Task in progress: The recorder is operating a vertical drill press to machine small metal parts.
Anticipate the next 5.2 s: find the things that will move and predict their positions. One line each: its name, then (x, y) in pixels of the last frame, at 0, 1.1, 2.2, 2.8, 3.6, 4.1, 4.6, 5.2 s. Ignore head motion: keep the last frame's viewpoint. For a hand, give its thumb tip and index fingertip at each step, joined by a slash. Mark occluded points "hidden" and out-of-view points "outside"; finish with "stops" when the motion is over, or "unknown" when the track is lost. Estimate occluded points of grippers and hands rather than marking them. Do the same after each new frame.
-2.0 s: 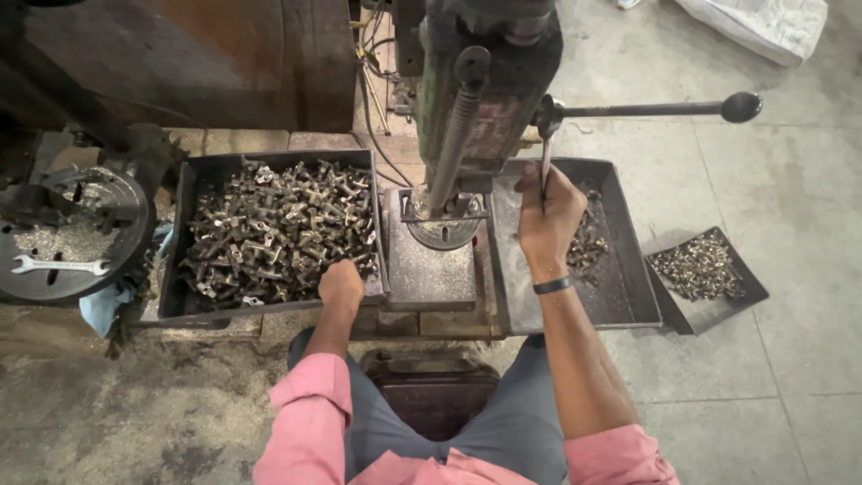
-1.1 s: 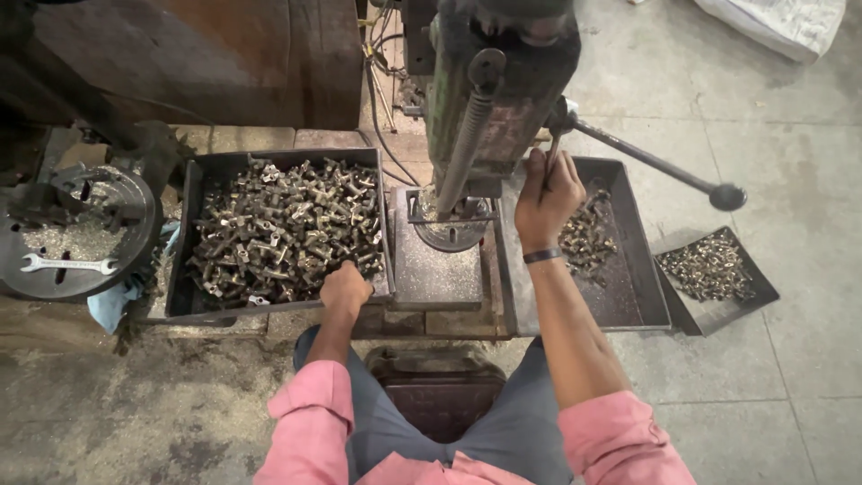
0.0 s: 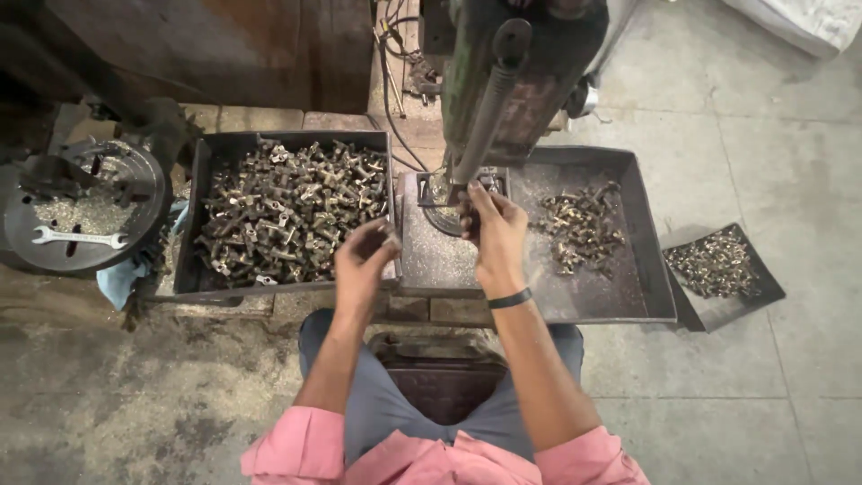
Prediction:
small brass part: (387, 234) (458, 200) (458, 200) (458, 200) (470, 203) hidden hidden hidden
small brass part: hidden hidden (378, 241) (386, 273) (453, 203) (463, 193) (460, 200) (460, 200)
left hand: (393, 246)/(385, 221) (387, 251)/(382, 240) (377, 253)/(373, 236) (395, 281)/(393, 261) (457, 215)/(452, 182) (475, 203)/(476, 174) (376, 212)/(374, 204) (376, 264)/(367, 245)
right hand: (475, 186)/(463, 195) (551, 147)/(546, 160) (560, 126)/(554, 153) (539, 220)/(533, 222) (475, 198)/(464, 208) (614, 180)/(582, 189) (665, 151)/(678, 118) (559, 142)/(551, 171)

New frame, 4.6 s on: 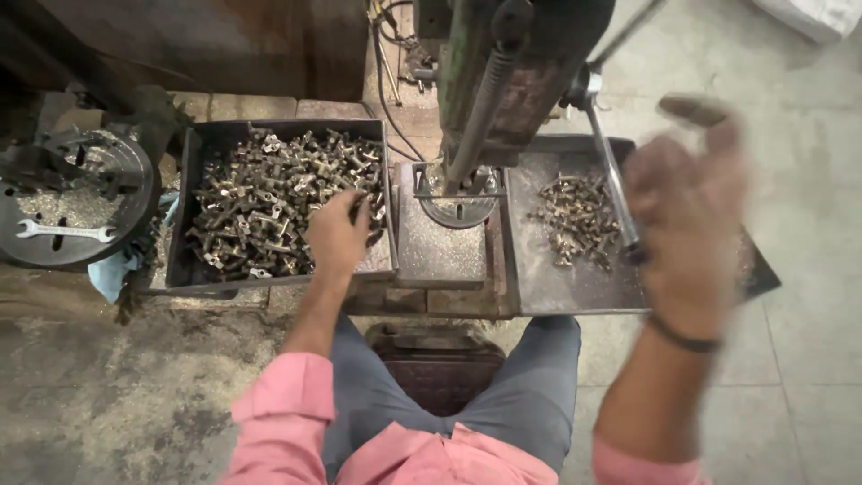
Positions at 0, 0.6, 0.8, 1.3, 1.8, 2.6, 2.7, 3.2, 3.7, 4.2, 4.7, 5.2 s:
small brass part: hidden hidden hidden (399, 289) (395, 281) (444, 191) (440, 195) (450, 179) (451, 190) stops
small brass part: hidden hidden hidden hidden hidden hidden hidden hidden hidden hidden (340, 252) (433, 355)
left hand: (367, 202)/(364, 194) (369, 254)/(359, 236) (370, 250)/(361, 237) (397, 290)/(395, 276) (401, 287)/(402, 271) (447, 206)/(442, 168) (443, 211)/(438, 174) (459, 196)/(465, 160) (363, 215)/(356, 205) (371, 222)/(377, 212) (354, 252)/(350, 246) (435, 345)/(441, 341)
right hand: (663, 140)/(678, 105) (554, 130)/(545, 161) (555, 126)/(545, 153) (559, 111)/(551, 133) (551, 218)/(535, 224) (470, 181)/(459, 188) (474, 179)/(463, 183) (663, 58)/(629, 79) (543, 153)/(565, 178) (557, 133)/(546, 161) (557, 124)/(546, 151) (548, 94)/(542, 114)

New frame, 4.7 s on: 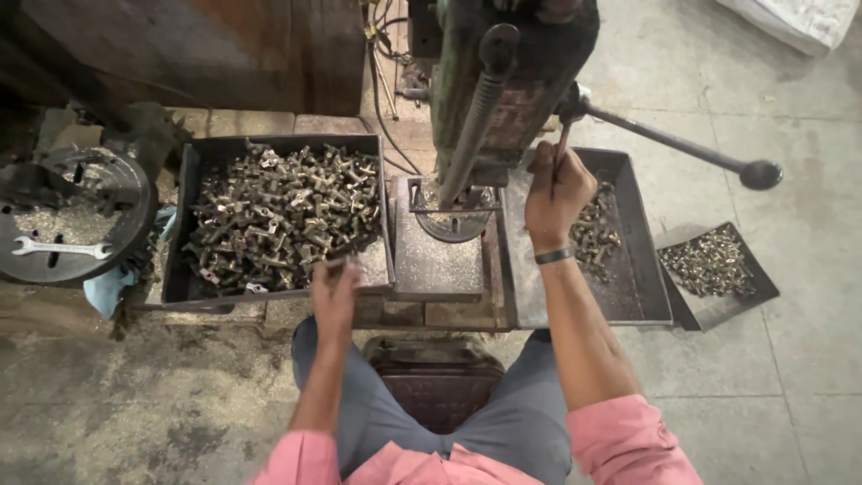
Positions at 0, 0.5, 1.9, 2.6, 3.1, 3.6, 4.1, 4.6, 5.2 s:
small brass part: (337, 267) (429, 369) (446, 193) (445, 204) (445, 204) (445, 204) (445, 204) (451, 200) hidden
small brass part: hidden hidden hidden hidden (391, 313) (439, 351) (432, 334) (410, 277) (449, 190)
left hand: (351, 266)/(347, 260) (432, 359)/(438, 355) (460, 219)/(461, 177) (312, 227)/(309, 221) (393, 302)/(394, 298) (441, 342)/(442, 342) (429, 338)/(431, 317) (417, 291)/(415, 264) (467, 203)/(465, 174)
right hand: (547, 140)/(537, 165) (539, 110)/(534, 129) outside (545, 154)/(539, 186) (545, 155)/(538, 171) (548, 142)/(540, 155) (534, 168)/(521, 187) (466, 191)/(455, 199) (658, 34)/(643, 6)

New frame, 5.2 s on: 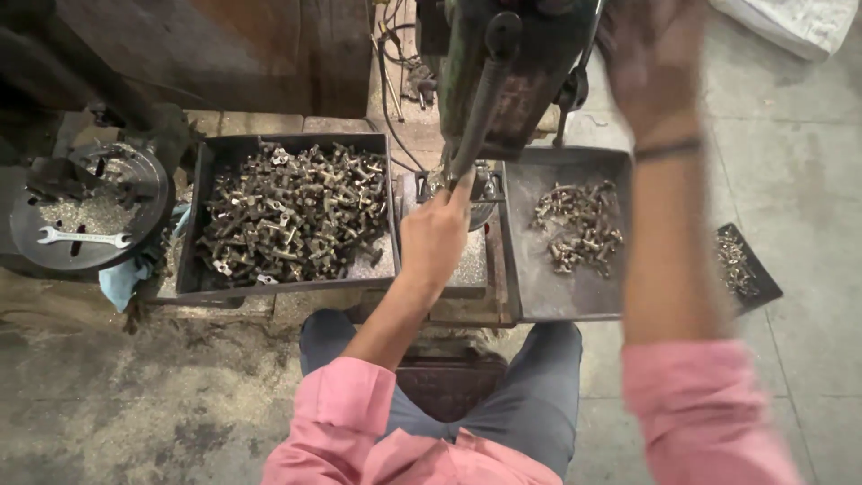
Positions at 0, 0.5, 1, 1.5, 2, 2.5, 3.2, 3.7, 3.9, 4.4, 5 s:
small brass part: hidden hidden hidden (349, 254) (408, 293) (429, 232) (454, 199) stops
left hand: (468, 199)/(466, 171) (366, 262)/(360, 249) (361, 263)/(363, 253) (367, 265)/(345, 237) (400, 299)/(398, 286) (423, 248)/(417, 233) (413, 213)/(411, 200) (367, 267)/(357, 257) (353, 252)/(354, 255) (353, 253)/(352, 258) (350, 258)/(347, 248)
right hand: (649, 35)/(635, 9) (543, 147)/(541, 174) (548, 142)/(540, 165) (548, 133)/(538, 147) (526, 177)/(518, 184) (472, 185)/(460, 195) outside/(823, 31) (672, 124)/(655, 117) (557, 149)/(550, 158) (552, 138)/(546, 153) (553, 127)/(550, 141)

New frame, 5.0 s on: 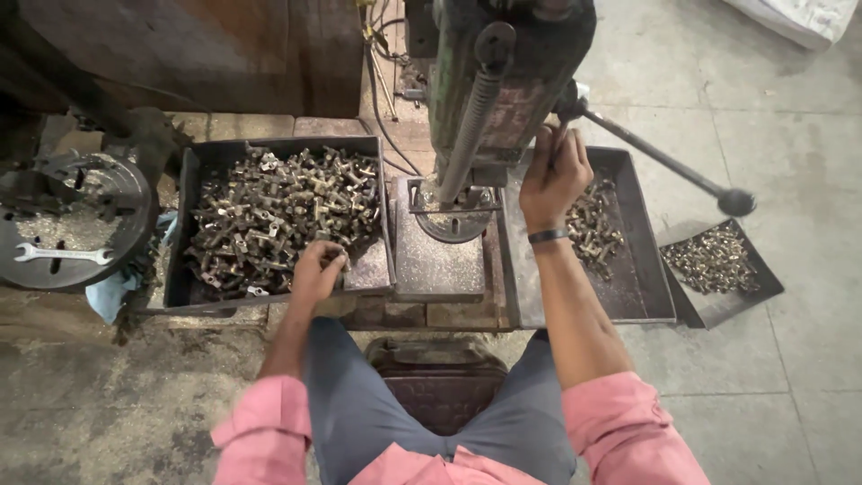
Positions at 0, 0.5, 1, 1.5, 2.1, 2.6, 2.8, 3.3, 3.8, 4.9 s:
small brass part: (333, 256) (343, 282) (388, 260) (450, 194) (446, 206) (446, 206) (446, 206) (446, 206) (446, 206) hidden
left hand: (342, 260)/(339, 250) (357, 291)/(348, 272) (401, 263)/(398, 253) (467, 206)/(462, 200) (342, 250)/(343, 252) (343, 258)/(345, 263) (342, 259)/(345, 263) (345, 261)/(347, 265) (342, 260)/(344, 265) (465, 211)/(465, 196)
right hand: (548, 128)/(545, 143) (534, 181)/(521, 184) (464, 193)/(454, 201) (684, 19)/(634, 15) (555, 152)/(545, 178) (551, 149)/(542, 168) (549, 145)/(541, 166) (550, 126)/(540, 143) (521, 211)/(513, 214) (665, 41)/(623, 21)

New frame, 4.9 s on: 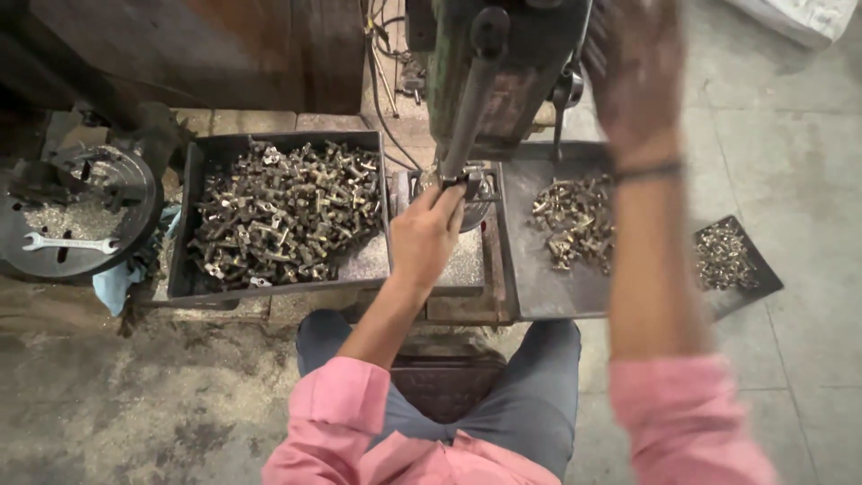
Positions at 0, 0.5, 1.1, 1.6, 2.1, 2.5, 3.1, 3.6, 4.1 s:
three-spoke drill press feed handle: (567, 89) (565, 90) (565, 90) (568, 89) (584, 107) (566, 99) stops
small brass part: (448, 183) (444, 197) (444, 197) (444, 197) (444, 197) (440, 201) hidden hidden hidden
small brass part: hidden hidden hidden (344, 249) (396, 319) (401, 268) (447, 188) (443, 198) (443, 198)
left hand: (462, 206)/(462, 191) (343, 243)/(339, 236) (334, 244)/(336, 250) (356, 249)/(351, 248) (390, 316)/(395, 306) (406, 280)/(399, 255) (453, 202)/(457, 180) (351, 229)/(344, 220) (345, 238)/(345, 239)
right hand: (653, 37)/(613, 19) (536, 149)/(563, 154) (543, 142)/(536, 164) (540, 132)/(538, 154) (551, 123)/(537, 128) (466, 194)/(451, 204) (619, 66)/(586, 66) (543, 162)/(554, 161) (542, 144)/(534, 173)

